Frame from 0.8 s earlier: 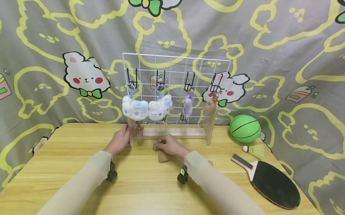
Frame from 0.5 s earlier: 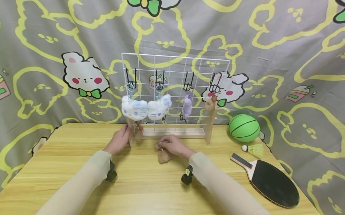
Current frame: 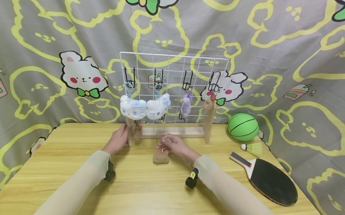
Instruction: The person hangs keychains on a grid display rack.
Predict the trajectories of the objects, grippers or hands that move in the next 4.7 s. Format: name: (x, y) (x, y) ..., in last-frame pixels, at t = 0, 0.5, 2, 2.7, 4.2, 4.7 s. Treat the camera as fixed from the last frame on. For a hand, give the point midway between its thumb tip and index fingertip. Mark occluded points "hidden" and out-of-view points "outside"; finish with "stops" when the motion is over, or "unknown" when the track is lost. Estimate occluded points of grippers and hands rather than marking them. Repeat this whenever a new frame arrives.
brown capybara plush keychain: (161, 156) (164, 140) (161, 134) (160, 129) stops
brown capybara plush keychain: (205, 165) (205, 165) (205, 165) (205, 165) (203, 169) (206, 172)
right hand: (160, 143) (165, 128) (169, 129) (180, 137) (197, 163) (201, 157)

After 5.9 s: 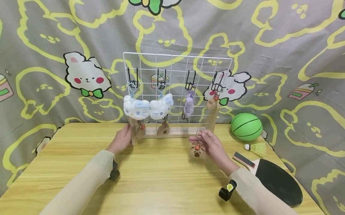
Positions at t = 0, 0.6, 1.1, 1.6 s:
brown capybara plush keychain: (197, 150) (190, 140) (185, 139) hidden
right hand: (200, 134) (193, 123) (190, 121) unknown

